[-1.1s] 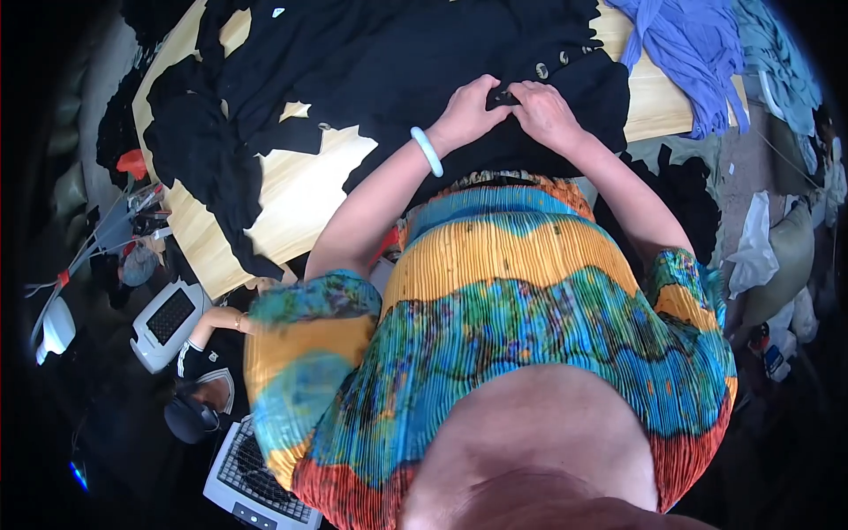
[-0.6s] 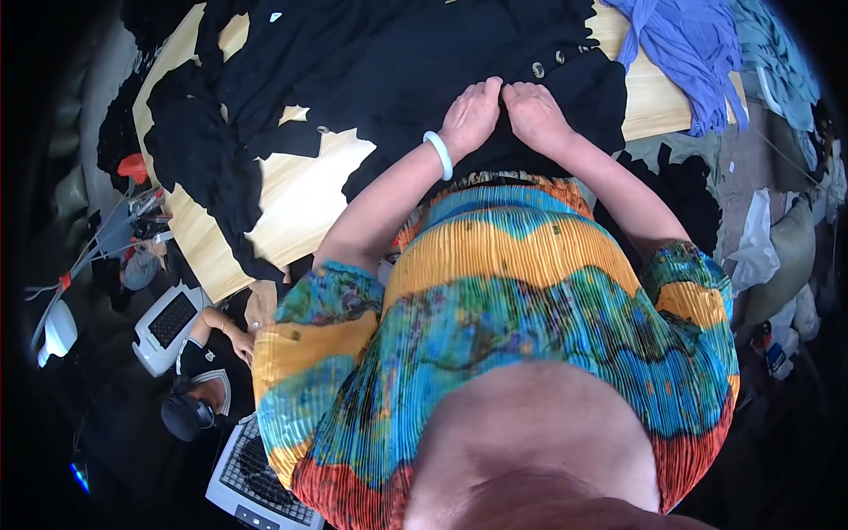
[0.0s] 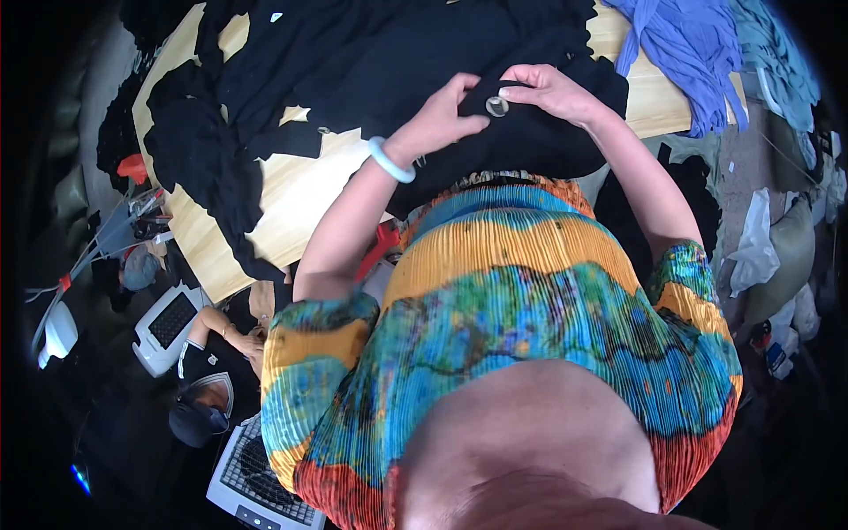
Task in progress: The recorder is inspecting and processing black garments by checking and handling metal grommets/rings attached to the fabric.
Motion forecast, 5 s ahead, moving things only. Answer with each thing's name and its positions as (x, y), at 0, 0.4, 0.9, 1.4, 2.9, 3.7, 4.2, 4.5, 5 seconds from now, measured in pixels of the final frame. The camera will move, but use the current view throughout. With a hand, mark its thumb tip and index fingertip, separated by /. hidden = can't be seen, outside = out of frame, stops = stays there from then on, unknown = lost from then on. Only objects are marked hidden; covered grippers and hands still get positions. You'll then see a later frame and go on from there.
black cardigan with round buttons: (477, 69) (457, 82) (466, 70) stops
left hand: (485, 122)/(481, 94) (406, 163)/(402, 142) (492, 104)/(471, 90) (490, 101)/(477, 98) (481, 116)/(479, 102) (493, 101)/(473, 83) (498, 97)/(488, 94) (507, 120)/(496, 90) (493, 104)/(496, 88)
right hand: (503, 94)/(499, 95) (495, 137)/(489, 125) (506, 127)/(498, 116) (509, 118)/(504, 98) (511, 113)/(505, 107) (518, 124)/(510, 117) (516, 114)/(511, 96) (514, 113)/(517, 104) (520, 112)/(519, 105)

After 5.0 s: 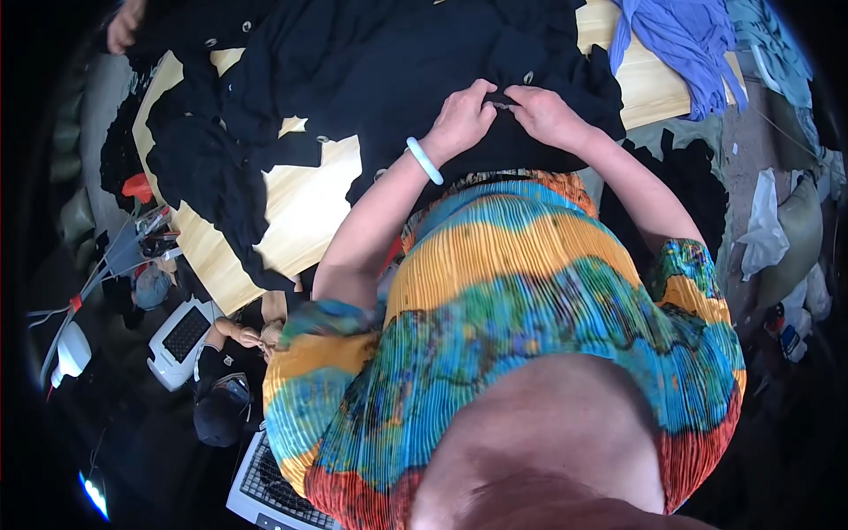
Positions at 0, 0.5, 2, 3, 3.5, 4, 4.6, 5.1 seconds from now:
black cardigan with round buttons: (464, 69) (473, 70) (481, 50) (493, 57) (469, 81) (451, 96) (467, 72) (674, 188)
left hand: (488, 103)/(490, 86) (483, 114)/(486, 96) (504, 71)/(491, 54) (508, 82)/(513, 65) (470, 74)/(456, 58) (379, 155)/(380, 160) (380, 144)/(369, 149) (647, 222)/(658, 203)
right hand: (516, 108)/(514, 102) (512, 105)/(513, 104) (524, 89)/(522, 79) (531, 87)/(527, 73) (558, 66)/(555, 61) (629, 93)/(638, 92) (492, 148)/(488, 107) (642, 216)/(652, 185)

